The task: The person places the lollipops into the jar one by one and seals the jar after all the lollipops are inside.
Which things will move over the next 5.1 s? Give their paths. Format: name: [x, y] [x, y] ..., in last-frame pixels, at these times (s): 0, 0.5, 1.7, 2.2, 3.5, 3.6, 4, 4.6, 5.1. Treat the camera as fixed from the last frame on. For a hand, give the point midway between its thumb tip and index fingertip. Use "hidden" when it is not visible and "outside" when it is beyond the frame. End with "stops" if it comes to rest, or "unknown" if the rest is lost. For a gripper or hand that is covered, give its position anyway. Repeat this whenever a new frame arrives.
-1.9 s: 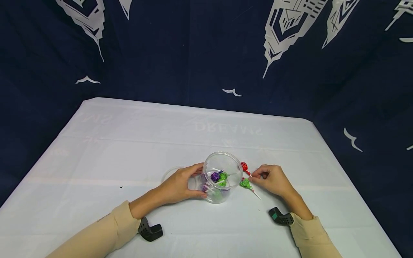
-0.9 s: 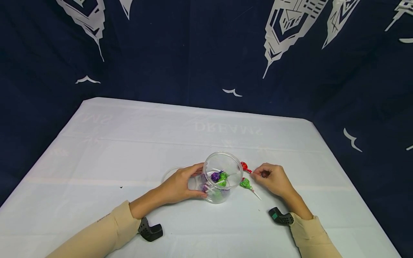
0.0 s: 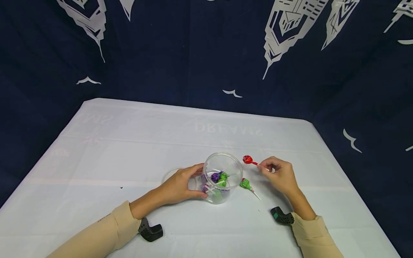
red lollipop: [249, 161] [253, 155] [241, 153] [229, 183] stops
right hand: [264, 168] [270, 164] [259, 156] [250, 161] [258, 176] [258, 177] [258, 181] [259, 191] [259, 194]

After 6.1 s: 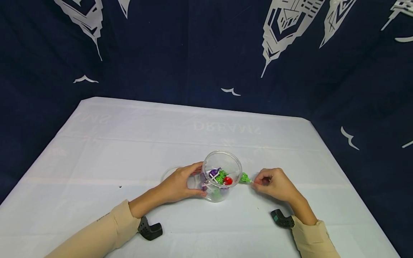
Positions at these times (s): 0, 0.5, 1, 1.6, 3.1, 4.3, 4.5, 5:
green lollipop: [245, 179] [247, 173] [254, 164] [256, 158] [222, 178] stops
right hand: [259, 186] [264, 180] [270, 172] [273, 165] [246, 166] [231, 178] stops

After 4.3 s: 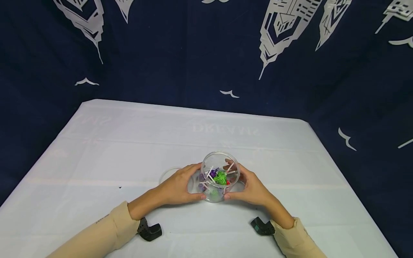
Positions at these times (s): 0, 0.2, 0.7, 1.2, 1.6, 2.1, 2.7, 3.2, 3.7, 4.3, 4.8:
clear round jar lid: [177, 183] [177, 183] [177, 183] [177, 183] [177, 175] [180, 158] [210, 167] [221, 167] stops
left hand: [210, 179] [208, 178] [186, 180] [180, 184] [181, 173] [184, 159] [214, 169] [224, 169] [224, 168] [221, 168] [221, 165]

